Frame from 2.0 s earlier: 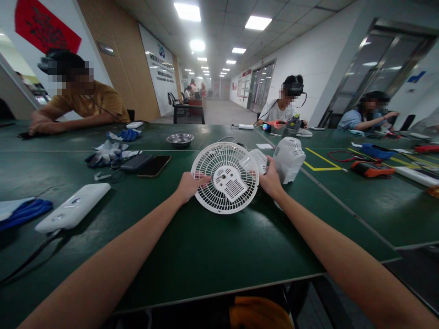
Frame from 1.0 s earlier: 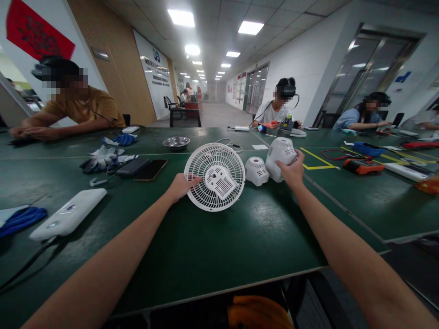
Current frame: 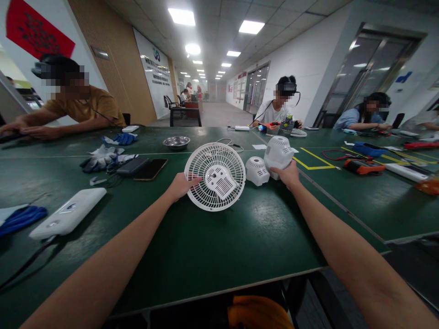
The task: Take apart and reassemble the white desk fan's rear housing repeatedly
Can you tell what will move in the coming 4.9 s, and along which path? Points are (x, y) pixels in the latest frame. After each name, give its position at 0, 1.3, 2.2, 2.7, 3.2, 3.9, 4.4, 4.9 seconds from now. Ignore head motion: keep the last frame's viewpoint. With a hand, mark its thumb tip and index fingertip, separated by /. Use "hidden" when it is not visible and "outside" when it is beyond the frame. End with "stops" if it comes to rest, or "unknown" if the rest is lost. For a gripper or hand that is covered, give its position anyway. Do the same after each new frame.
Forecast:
stack of white motor covers: (279, 156) (264, 153) (284, 150) (282, 154) (282, 155) (280, 159) stops
white vented motor cover: hidden hidden hidden hidden (288, 143) (250, 161) (251, 168) (250, 167)
right hand: (271, 168)/(286, 161) (256, 163)/(272, 158) (276, 160)/(293, 155) (278, 162)/(295, 153) (283, 155)/(299, 146) (249, 170)/(258, 159) (249, 177)/(258, 163) (248, 178)/(256, 165)

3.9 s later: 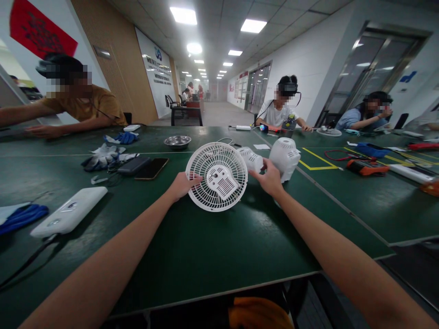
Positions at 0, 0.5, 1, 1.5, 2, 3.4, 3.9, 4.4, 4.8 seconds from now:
white round fan grille with motor: (217, 176) (217, 177) (217, 176) (217, 178) (217, 176) (218, 185) (214, 191) stops
left hand: (203, 178)/(201, 179) (203, 178)/(201, 179) (203, 178)/(201, 178) (202, 178)/(201, 179) (201, 178)/(200, 179) (191, 164)/(202, 175) (201, 173)/(204, 175) stops
right hand: (251, 170)/(259, 159) (250, 177)/(259, 163) (250, 178)/(258, 165) (261, 201)/(265, 205) (241, 172)/(245, 181) (236, 183)/(246, 171) (230, 193)/(235, 177) (248, 178)/(252, 160) (249, 180)/(256, 160)

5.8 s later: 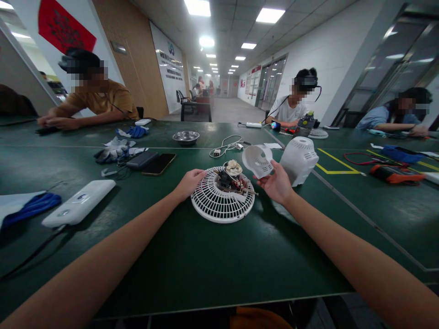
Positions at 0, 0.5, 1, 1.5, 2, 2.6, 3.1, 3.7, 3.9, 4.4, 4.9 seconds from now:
white round fan grille with motor: (223, 193) (222, 196) (222, 197) (221, 205) (221, 206) (222, 206) (222, 206) (223, 204) (225, 204) stops
white vented motor cover: (258, 161) (232, 171) (234, 173) (232, 179) stops
left hand: (208, 172)/(208, 173) (207, 171)/(208, 173) (208, 172)/(208, 168) (224, 194)/(222, 176) (224, 195)/(222, 180) (224, 195)/(223, 179) (225, 194)/(222, 179) (221, 191)/(222, 171) (221, 193)/(221, 160) (228, 203)/(227, 161) (225, 204)/(226, 163)
right hand: (271, 161)/(263, 163) (237, 189)/(245, 163) (239, 190)/(244, 163) (240, 194)/(242, 164) (237, 199)/(240, 165) (237, 196)/(239, 164) (237, 196)/(240, 164) (243, 193)/(244, 163) (243, 198)/(243, 165) (244, 201)/(240, 167) (244, 201)/(238, 168)

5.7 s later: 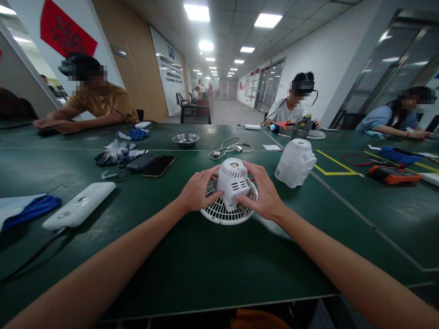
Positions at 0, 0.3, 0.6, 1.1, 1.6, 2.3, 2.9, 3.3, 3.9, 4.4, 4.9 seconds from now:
white vented motor cover: (233, 182) (236, 180) (240, 179) stops
left hand: (222, 192)/(221, 165) (223, 191)/(222, 169) (219, 186)/(219, 169) (218, 183)/(219, 171) (215, 178)/(215, 170) (213, 177)/(215, 174) (214, 178)/(216, 174) (213, 179)/(215, 176) (213, 179)/(212, 179) stops
right hand: (238, 195)/(243, 162) (240, 195)/(240, 166) (248, 192)/(245, 168) (251, 192)/(242, 165) (246, 189)/(248, 159) (241, 193)/(250, 162) stops

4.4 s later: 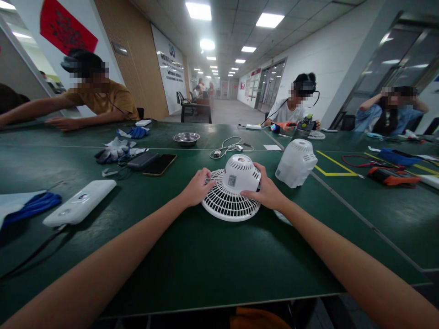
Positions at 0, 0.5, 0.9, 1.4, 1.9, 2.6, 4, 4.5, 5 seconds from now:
white round fan grille with motor: (230, 198) (230, 199) (230, 199) (230, 199) (230, 199) (230, 200) (231, 175) (229, 180) (230, 181)
left hand: (215, 179)/(213, 179) (217, 180)/(212, 180) (216, 181)/(214, 177) (216, 183)/(216, 183) (217, 185)/(217, 184) (217, 185)/(216, 181) (209, 168)/(212, 170) (212, 174)/(212, 173) (214, 174)/(211, 175)
right hand: (243, 193)/(251, 162) (243, 195)/(251, 163) (243, 194)/(251, 164) (243, 194)/(251, 164) (244, 195)/(250, 164) (244, 194)/(250, 164) (252, 175)/(237, 177) (248, 177)/(235, 181) unknown

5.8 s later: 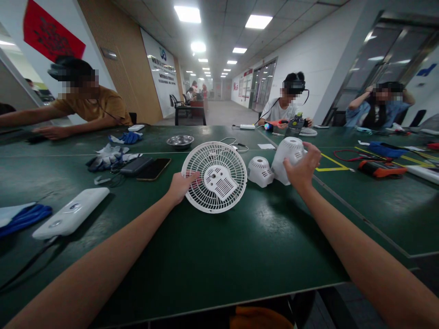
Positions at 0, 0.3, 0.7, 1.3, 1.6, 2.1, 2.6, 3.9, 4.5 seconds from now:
stack of white motor covers: (287, 160) (283, 157) (288, 148) (266, 155) (277, 149) (288, 154) (287, 154) (287, 158) (287, 158)
white vented motor cover: hidden hidden hidden hidden hidden hidden (294, 142) (254, 167) (254, 167)
right hand: (286, 159)/(301, 144) (277, 168)/(292, 158) (279, 163)/(295, 156) (261, 168)/(275, 158) (271, 163)/(286, 154) (284, 164)/(298, 155) (290, 156)/(307, 145) (256, 178)/(264, 163) (256, 179)/(266, 167)

